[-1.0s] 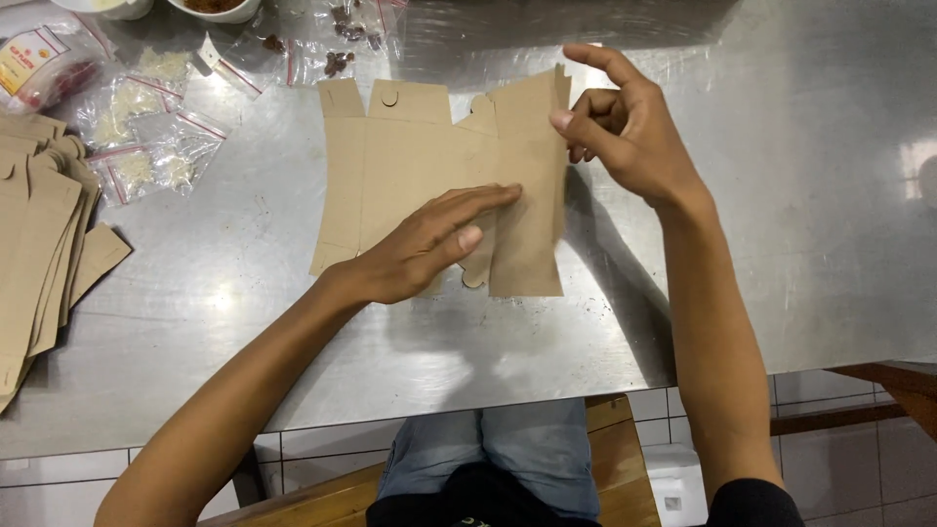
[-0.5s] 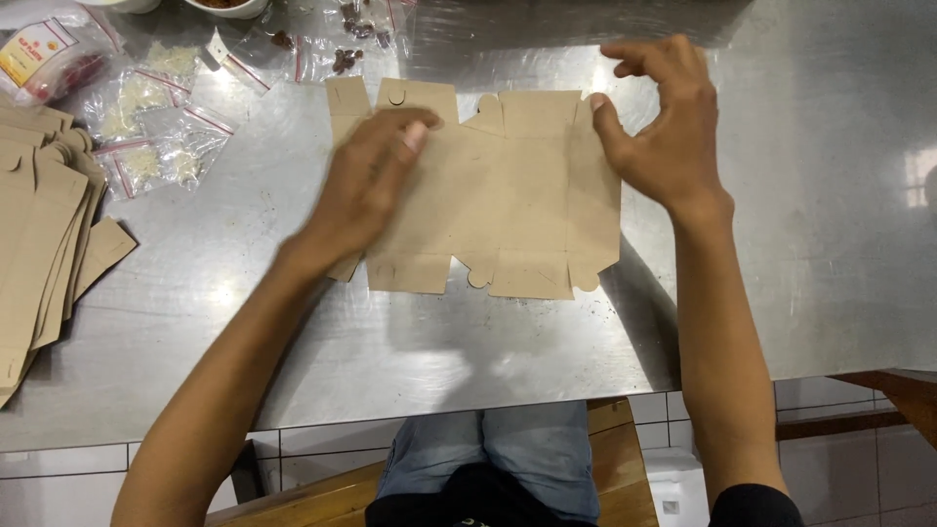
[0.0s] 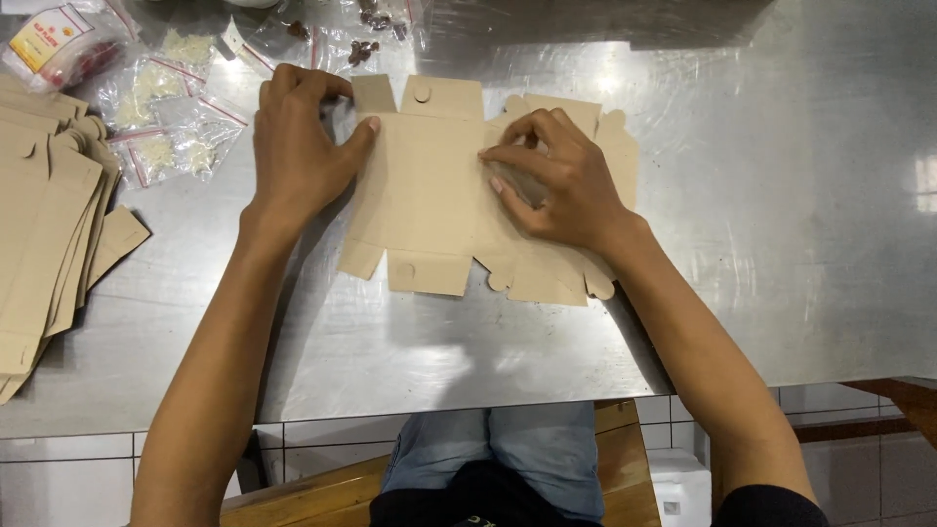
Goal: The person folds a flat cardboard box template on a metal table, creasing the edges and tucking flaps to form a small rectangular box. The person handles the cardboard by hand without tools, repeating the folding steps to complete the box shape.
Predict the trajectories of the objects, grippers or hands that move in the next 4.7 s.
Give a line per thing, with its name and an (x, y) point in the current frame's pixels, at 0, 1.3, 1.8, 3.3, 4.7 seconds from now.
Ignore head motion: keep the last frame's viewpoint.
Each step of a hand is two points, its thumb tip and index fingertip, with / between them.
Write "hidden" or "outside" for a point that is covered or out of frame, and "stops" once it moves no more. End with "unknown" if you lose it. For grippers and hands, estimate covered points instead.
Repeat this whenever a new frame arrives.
flat brown cardboard box template: (488, 190) (535, 201) (520, 220) stops
left hand: (374, 123)/(350, 96) (490, 223)/(497, 188) (445, 157)/(432, 112) (470, 273)/(462, 116) (464, 258)/(456, 115)
right hand: (493, 176)/(483, 157) (612, 83)/(595, 79) (487, 185)/(474, 133) (481, 183)/(473, 128) (481, 182)/(474, 136)

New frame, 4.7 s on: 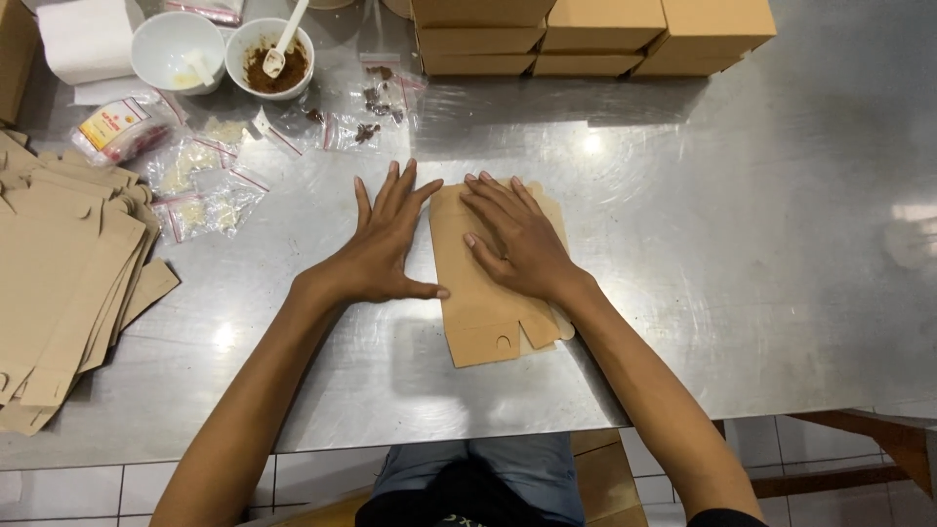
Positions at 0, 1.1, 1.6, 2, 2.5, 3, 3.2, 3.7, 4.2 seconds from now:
left hand: (450, 301)/(444, 183) (448, 271)/(416, 154) (437, 216)/(409, 150) (445, 264)/(433, 169) (453, 311)/(450, 186) (464, 339)/(462, 198) (452, 287)/(436, 166) (423, 217)/(412, 156) (538, 373)/(516, 270)
right hand: (465, 237)/(458, 199) (468, 237)/(461, 199) (467, 238)/(460, 199) (467, 238)/(458, 199) (465, 237)/(460, 198) (467, 238)/(461, 199) (467, 237)/(460, 199) (494, 227)/(477, 196) (578, 194)/(569, 179)

